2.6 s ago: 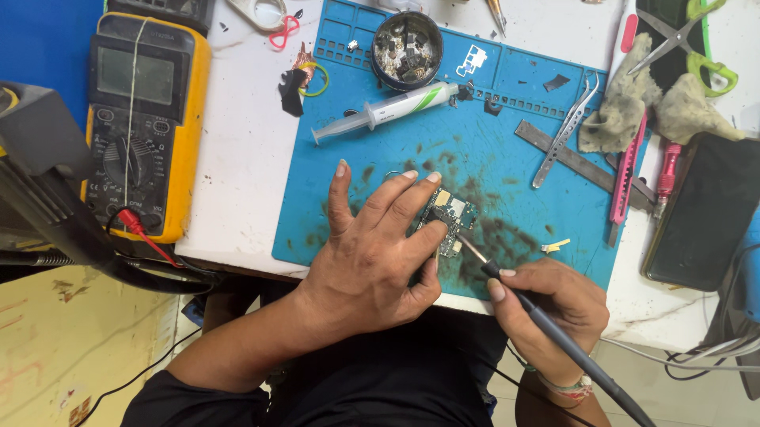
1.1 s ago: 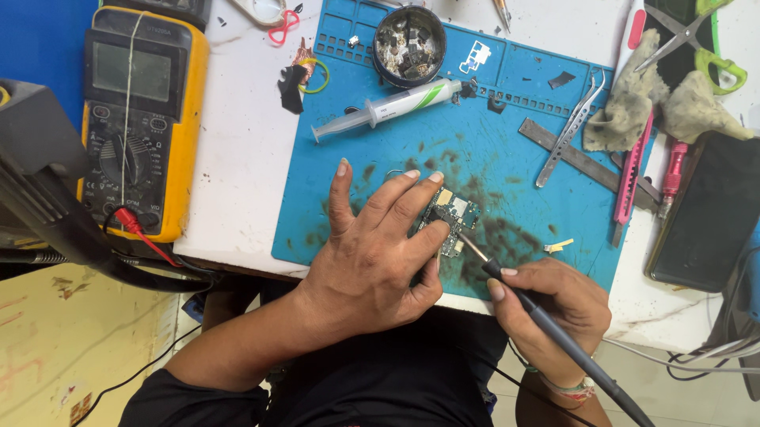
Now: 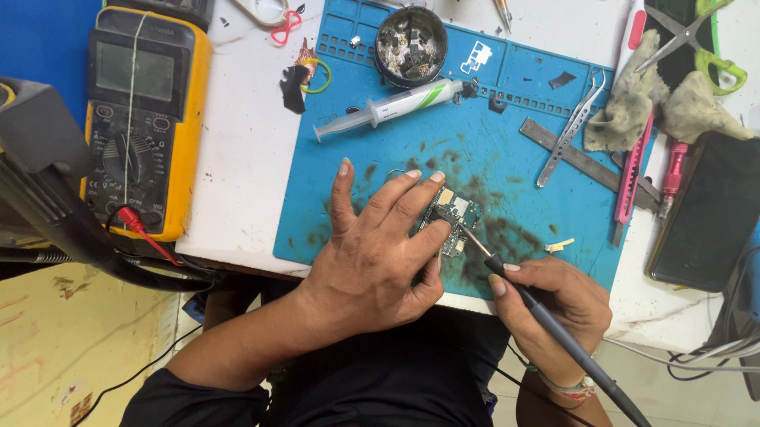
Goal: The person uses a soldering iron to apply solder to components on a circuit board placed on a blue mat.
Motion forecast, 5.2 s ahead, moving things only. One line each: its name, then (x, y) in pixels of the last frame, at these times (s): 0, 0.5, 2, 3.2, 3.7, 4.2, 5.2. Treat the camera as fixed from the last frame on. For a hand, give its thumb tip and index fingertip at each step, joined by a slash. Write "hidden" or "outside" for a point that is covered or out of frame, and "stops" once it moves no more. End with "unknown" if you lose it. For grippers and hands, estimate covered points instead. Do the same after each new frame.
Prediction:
left hand: (435, 258)/(438, 227) (435, 257)/(439, 227) (435, 258)/(436, 228) (439, 262)/(436, 222) (435, 262)/(439, 206) (435, 265)/(446, 213) (436, 262)/(432, 233)
right hand: (497, 279)/(512, 268) (497, 280)/(509, 268) (497, 282)/(508, 271) (502, 281)/(515, 273) (513, 283)/(527, 272) (501, 289)/(512, 279) (492, 287)/(503, 273)

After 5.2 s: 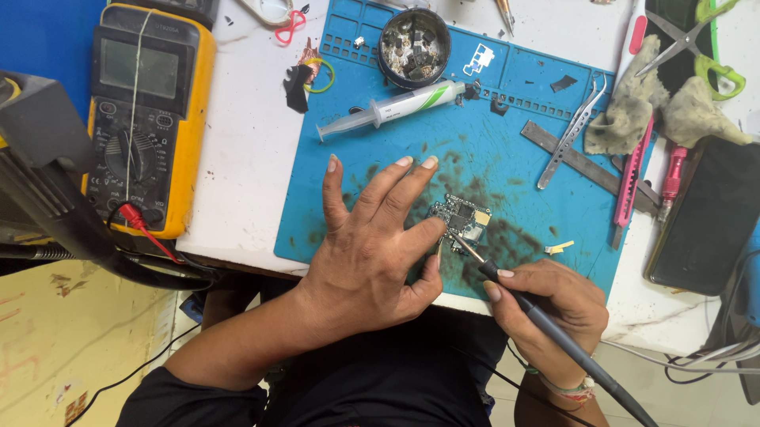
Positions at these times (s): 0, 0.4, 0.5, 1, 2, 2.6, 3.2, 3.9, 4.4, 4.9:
left hand: (436, 261)/(432, 232) (436, 261)/(432, 232) (436, 261)/(432, 232) (434, 260)/(431, 232) (440, 273)/(438, 200) (439, 273)/(441, 218) stops
right hand: (491, 286)/(502, 272) (491, 286)/(502, 271) (491, 286)/(502, 272) (491, 286)/(502, 272) (508, 284)/(522, 275) (493, 282)/(506, 271) stops

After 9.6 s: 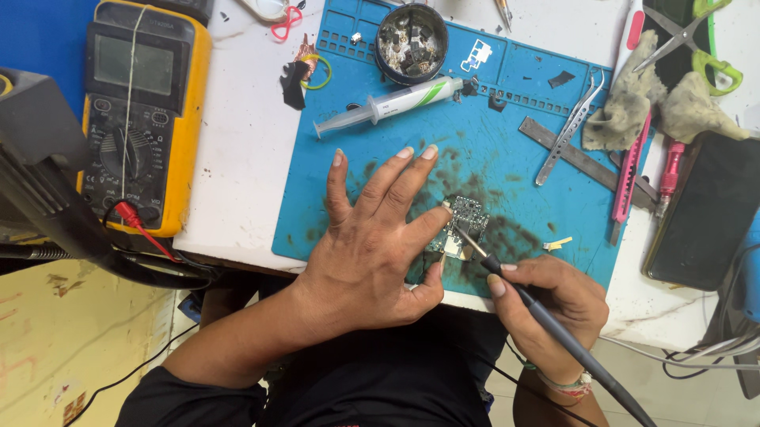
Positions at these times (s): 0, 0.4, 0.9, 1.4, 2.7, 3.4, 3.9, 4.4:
grey soldering iron: (553, 325) (554, 326) (552, 325) (606, 343) (555, 335) (555, 335) (556, 335) (561, 340)
right hand: (496, 278)/(508, 269) (497, 279)/(510, 270) (496, 281)/(506, 271) (590, 310)/(612, 279) (494, 290)/(504, 278) (494, 288)/(505, 278) (499, 286)/(510, 275) (503, 289)/(515, 281)

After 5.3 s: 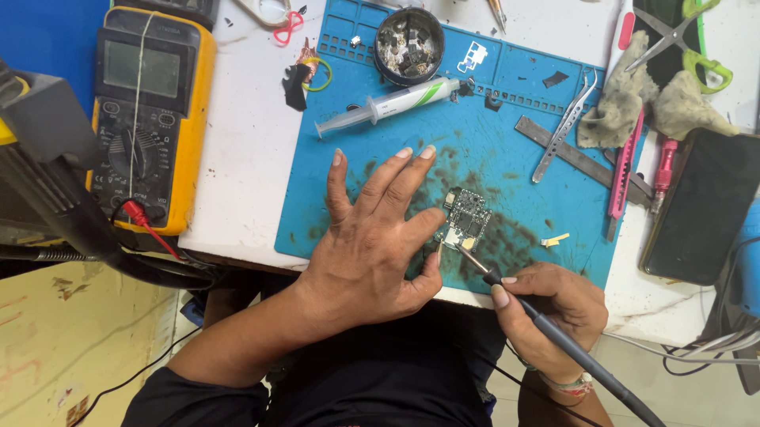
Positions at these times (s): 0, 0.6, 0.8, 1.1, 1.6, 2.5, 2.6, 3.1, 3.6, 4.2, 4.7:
grey soldering iron: (559, 337) (554, 330) (549, 332) (548, 332) (542, 330) (542, 330) (542, 330) (539, 330) stops
left hand: (436, 259)/(434, 220) (450, 266)/(445, 203) (448, 266)/(443, 193) stops
right hand: (500, 287)/(512, 283) (516, 283)/(530, 278) (514, 283)/(528, 279) (514, 282)/(529, 281) (511, 283)/(527, 283) (513, 283)/(529, 283) (514, 283)/(529, 284) (512, 284)/(527, 283) (509, 284)/(525, 283) stops

